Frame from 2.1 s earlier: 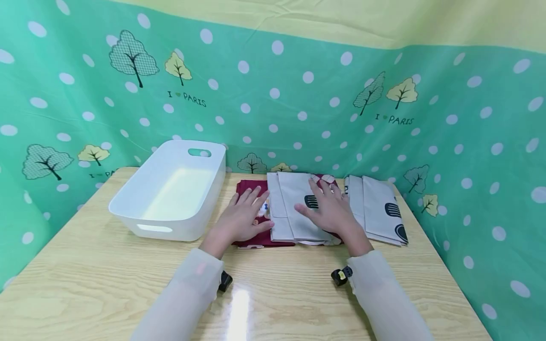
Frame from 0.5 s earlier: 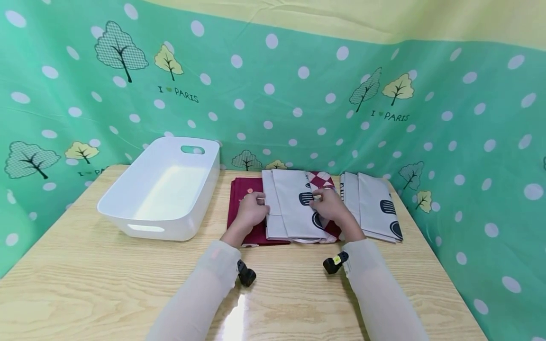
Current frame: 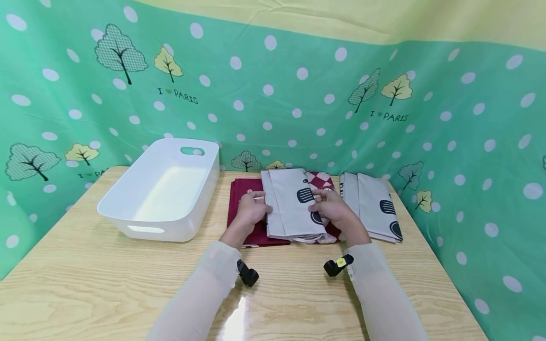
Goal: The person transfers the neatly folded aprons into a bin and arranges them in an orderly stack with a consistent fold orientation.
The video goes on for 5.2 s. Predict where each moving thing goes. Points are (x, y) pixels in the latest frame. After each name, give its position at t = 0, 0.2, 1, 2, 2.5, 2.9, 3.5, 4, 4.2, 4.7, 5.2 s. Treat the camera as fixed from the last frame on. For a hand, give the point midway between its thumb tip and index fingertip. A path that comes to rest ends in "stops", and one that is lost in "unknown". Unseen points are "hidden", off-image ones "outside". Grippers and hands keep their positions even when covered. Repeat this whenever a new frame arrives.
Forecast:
folded white apron with black utensil print: (292, 203) (291, 202) (286, 183) (255, 168) (230, 164) (213, 161) (180, 163) (163, 167) (163, 169) (170, 194) (170, 194)
left hand: (265, 202) (264, 199) (258, 181) (222, 166) (195, 161) (177, 159) (144, 161) (128, 165) (129, 166) (127, 167) (157, 165)
right hand: (307, 200) (308, 198) (306, 180) (277, 165) (252, 157) (236, 154) (202, 157) (186, 164) (186, 166) (187, 167) (204, 164)

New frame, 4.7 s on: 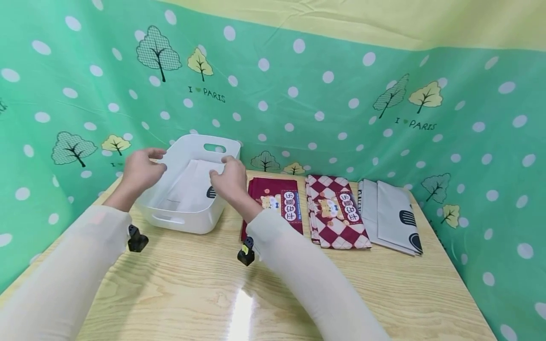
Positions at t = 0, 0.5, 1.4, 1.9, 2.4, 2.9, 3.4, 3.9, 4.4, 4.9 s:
left hand: (157, 159) (184, 159) (245, 176) (259, 191) (254, 200) (254, 204) (250, 204) (249, 206) (254, 203) (255, 194)
right hand: (212, 163) (228, 161) (271, 170) (294, 179) (300, 191) (292, 201) (291, 205) (295, 202) (294, 199) (300, 194)

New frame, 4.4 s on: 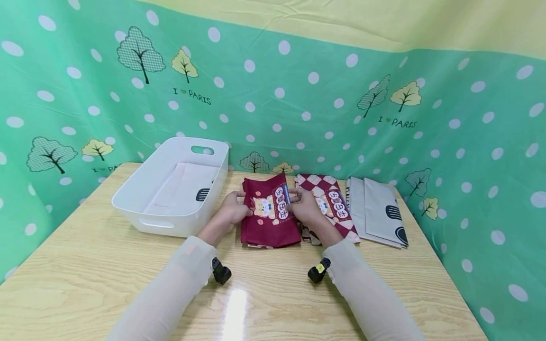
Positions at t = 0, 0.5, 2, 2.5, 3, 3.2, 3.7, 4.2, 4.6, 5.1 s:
folded dark red apron with cartoon dog: (269, 210) (269, 203) (258, 174) (238, 169) (211, 165) (203, 164) (187, 165) (178, 168) (181, 191) (181, 191)
left hand: (244, 204) (244, 195) (230, 161) (211, 155) (186, 151) (178, 151) (161, 151) (152, 153) (149, 156) (160, 158)
right hand: (284, 199) (289, 194) (281, 163) (261, 158) (236, 154) (228, 154) (211, 157) (202, 161) (205, 167) (212, 164)

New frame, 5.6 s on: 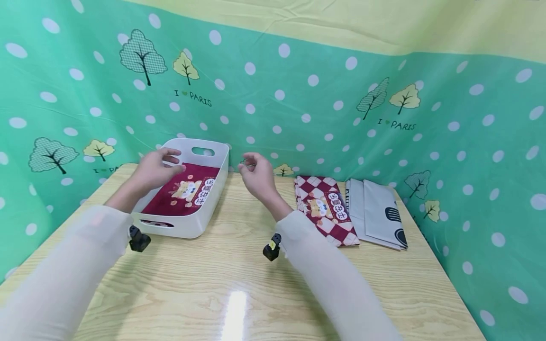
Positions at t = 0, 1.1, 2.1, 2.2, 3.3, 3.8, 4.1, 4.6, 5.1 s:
left hand: (177, 160) (217, 166) (245, 176) (247, 177) (283, 195) (296, 199) stops
right hand: (236, 160) (278, 173) (307, 179) (309, 179) (334, 189) (332, 198) (332, 204) (336, 202) (339, 203)

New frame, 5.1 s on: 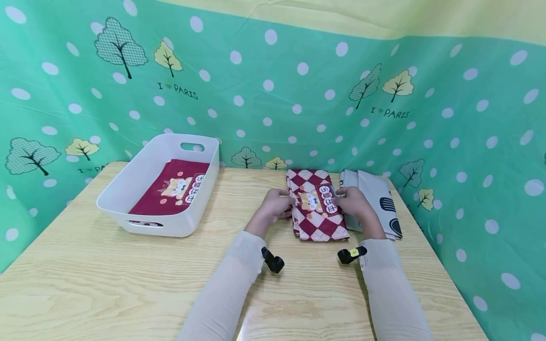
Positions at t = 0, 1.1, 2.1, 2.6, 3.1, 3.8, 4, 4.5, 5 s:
folded red and white checkered apron: (316, 204) (310, 201) (302, 184) (295, 179) (293, 200) (294, 204) (294, 203) (289, 199) (288, 187)
left hand: (290, 197) (284, 193) (275, 176) (265, 169) (260, 184) (268, 197) (271, 202) (266, 195) (263, 184)
right hand: (332, 196) (325, 193) (321, 174) (311, 167) (310, 188) (313, 200) (313, 200) (307, 193) (307, 181)

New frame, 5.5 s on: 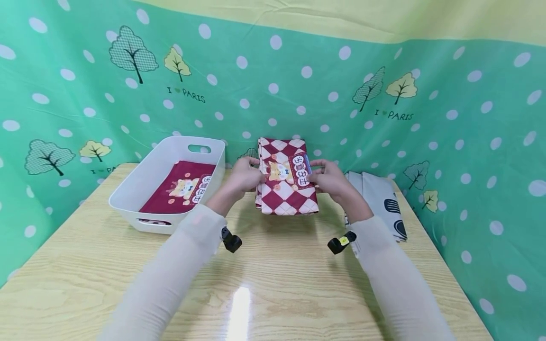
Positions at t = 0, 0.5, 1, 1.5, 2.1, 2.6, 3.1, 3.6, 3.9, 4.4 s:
folded red and white checkered apron: (286, 175) (265, 168) (235, 167) (209, 168) (183, 164) (176, 185) stops
left hand: (259, 171) (237, 163) (206, 161) (178, 161) (153, 158) (143, 162) (169, 164) (204, 164) (225, 168) (256, 176)
right hand: (305, 169) (286, 161) (257, 160) (230, 160) (205, 159) (202, 163) (220, 161) (254, 166) (281, 167) (337, 169)

